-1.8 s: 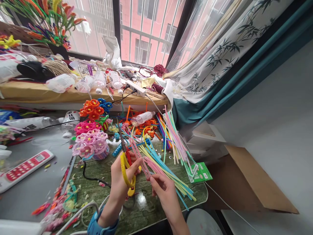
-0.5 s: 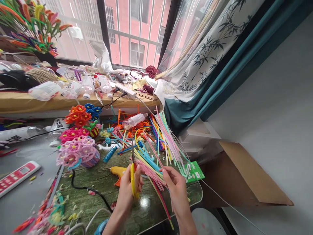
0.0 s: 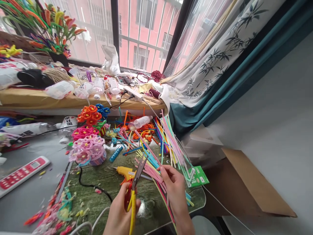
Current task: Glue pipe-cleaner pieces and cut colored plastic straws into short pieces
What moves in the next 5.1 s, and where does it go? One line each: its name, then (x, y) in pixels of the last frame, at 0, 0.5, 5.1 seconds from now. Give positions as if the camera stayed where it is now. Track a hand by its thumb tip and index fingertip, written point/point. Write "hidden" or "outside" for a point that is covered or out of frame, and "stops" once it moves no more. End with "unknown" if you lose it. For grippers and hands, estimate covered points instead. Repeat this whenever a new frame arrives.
yellow and red scissors: (134, 187) (133, 196) hidden
bunch of light pink pipe cleaners: (159, 178) (147, 171) (171, 160)
magenta pipe cleaner: (167, 206) hidden (160, 191)
left hand: (139, 195)/(135, 196) (139, 201)/(135, 207) unknown
right hand: (161, 167)/(157, 173) (150, 171)/(146, 175) (163, 160)/(165, 160)

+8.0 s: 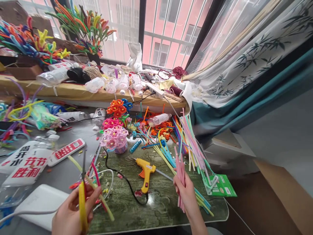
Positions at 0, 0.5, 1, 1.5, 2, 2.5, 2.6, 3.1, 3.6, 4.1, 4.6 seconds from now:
yellow and red scissors: hidden hidden (71, 146) (83, 142) (116, 160) (154, 182) (154, 181) (160, 181) (155, 175) (148, 174) (147, 173)
bunch of light pink pipe cleaners: (180, 180) (175, 181) (175, 180) (176, 182) (171, 177) (174, 180) stops
bunch of pale yellow pipe cleaners: (190, 185) (190, 185) (190, 185) (190, 185) (190, 185) (190, 185) (190, 185) (190, 185) (190, 185) (190, 185) (182, 174)
single pale yellow pipe cleaner: hidden hidden (66, 140) (100, 155) (133, 170) (165, 184) (165, 185) (167, 183) (179, 168) hidden hidden
magenta pipe cleaner: hidden hidden (77, 139) (118, 153) stops
right hand: (173, 175)/(174, 170) (168, 176)/(168, 171) (167, 176)/(168, 171) (170, 177)/(170, 172) (171, 181)/(170, 173) (179, 188)/(174, 176) (178, 188)/(174, 177) (168, 179)/(163, 183) (177, 165)/(175, 169) (170, 161)/(169, 165) (173, 169)/(173, 168)

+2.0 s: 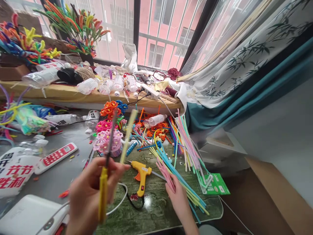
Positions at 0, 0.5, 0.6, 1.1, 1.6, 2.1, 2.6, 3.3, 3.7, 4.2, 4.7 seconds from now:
yellow and red scissors: (110, 165) (150, 185) (150, 184) (156, 184) (150, 178) (143, 177) (142, 176) (146, 171) (146, 156) (145, 158) (144, 161)
bunch of pale yellow pipe cleaners: (185, 186) (185, 186) (185, 186) (185, 186) (185, 186) (185, 186) (178, 176) (182, 172) (166, 174) (165, 176) (165, 177)
single pale yellow pipe cleaner: (127, 175) (161, 188) (160, 188) (163, 186) (175, 170) hidden hidden hidden hidden hidden hidden
right hand: (168, 183)/(166, 175) (175, 190)/(170, 177) (175, 190)/(170, 179) (164, 182)/(159, 186) (172, 167)/(171, 171) (166, 163)/(165, 167) (170, 170)/(169, 170) (176, 166)/(176, 171) (162, 176)/(160, 179) (161, 173)/(158, 177) (160, 173)/(158, 178)

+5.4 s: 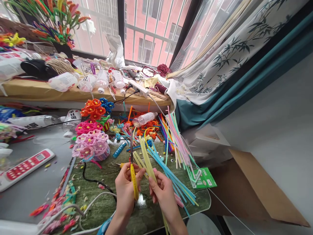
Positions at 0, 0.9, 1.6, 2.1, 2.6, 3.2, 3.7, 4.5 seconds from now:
yellow and red scissors: (132, 164) (125, 162) (123, 164) (126, 164) (124, 164) (123, 162) (118, 157) (115, 157)
bunch of pale yellow pipe cleaners: (153, 180) (153, 181) (153, 182) (148, 184) (150, 185) (150, 185) (150, 186) (148, 187)
left hand: (145, 168)/(138, 169) (140, 165)/(131, 166) (139, 165)/(131, 167) (141, 167)/(132, 168) (143, 170)/(134, 168) (144, 168)/(134, 164) (138, 165)/(129, 160) (136, 165)/(126, 160)
right hand: (149, 176)/(148, 183) (148, 179)/(148, 186) (149, 179)/(147, 186) (143, 184)/(145, 196) (146, 182)/(144, 194) (146, 181)/(145, 193) (148, 185)/(147, 199) (147, 191)/(147, 205)

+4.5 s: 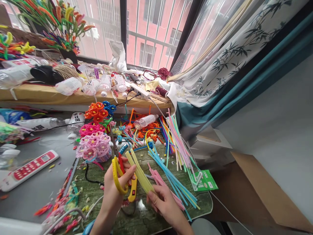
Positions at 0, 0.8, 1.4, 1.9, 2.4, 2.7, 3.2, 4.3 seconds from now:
left hand: (137, 166)/(128, 161) (137, 165)/(128, 162) (137, 166)/(130, 163) (138, 167)/(131, 165) (135, 168)/(126, 170) (135, 169)/(126, 169) (136, 170)/(126, 168) (138, 170)/(127, 167)
right hand: (147, 191)/(147, 206) (147, 192)/(147, 206) (147, 192)/(148, 206) (146, 190)/(147, 203) (151, 192)/(147, 200) (152, 196)/(146, 199) (152, 198)/(147, 206) (153, 198)/(149, 208)

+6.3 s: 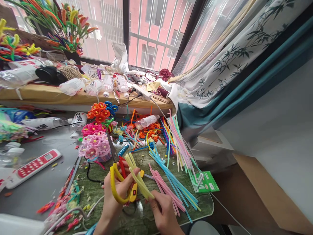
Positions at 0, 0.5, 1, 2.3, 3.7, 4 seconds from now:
yellow and red scissors: (116, 163) (119, 163) hidden (124, 143) (160, 172) (159, 171)
bunch of pale yellow pipe cleaners: (147, 193) (146, 193) (146, 192) (154, 179) (182, 187) hidden
right hand: (149, 198)/(146, 210) (147, 193)/(139, 208) (148, 194)/(141, 213) (156, 175)/(150, 187) (184, 185)/(177, 194) unknown

